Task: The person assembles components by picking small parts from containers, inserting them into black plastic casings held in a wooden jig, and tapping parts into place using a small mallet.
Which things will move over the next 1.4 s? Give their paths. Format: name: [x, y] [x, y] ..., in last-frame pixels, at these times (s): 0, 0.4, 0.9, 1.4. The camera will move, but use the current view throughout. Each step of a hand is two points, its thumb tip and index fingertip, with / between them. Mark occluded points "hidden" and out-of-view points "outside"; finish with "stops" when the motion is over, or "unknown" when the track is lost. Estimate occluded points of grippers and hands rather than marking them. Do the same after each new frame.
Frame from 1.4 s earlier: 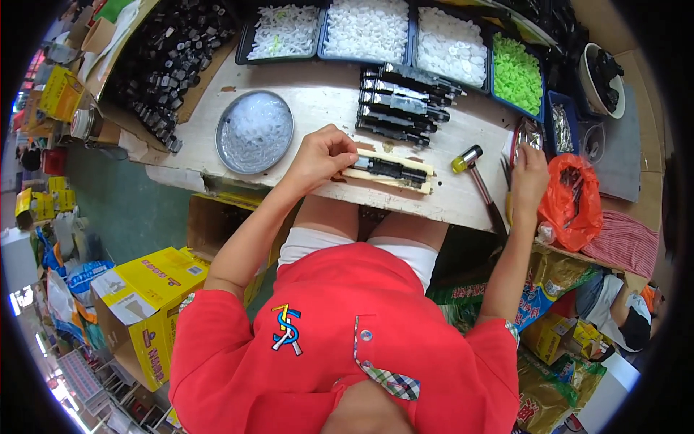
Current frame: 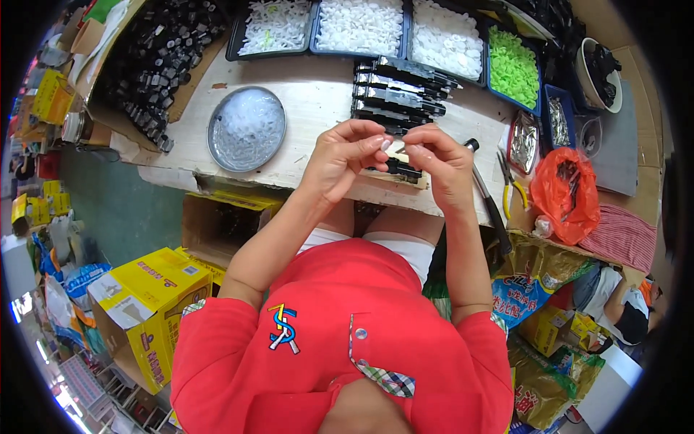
small white plastic part: [386, 144] [385, 150] [375, 157] hidden
left hand: [375, 137]/[379, 128] [375, 148]/[378, 137] [372, 163]/[376, 144] [371, 160]/[373, 145]
right hand: [412, 149]/[408, 141] [400, 151]/[397, 142] [390, 157]/[386, 149] [389, 160]/[390, 155]

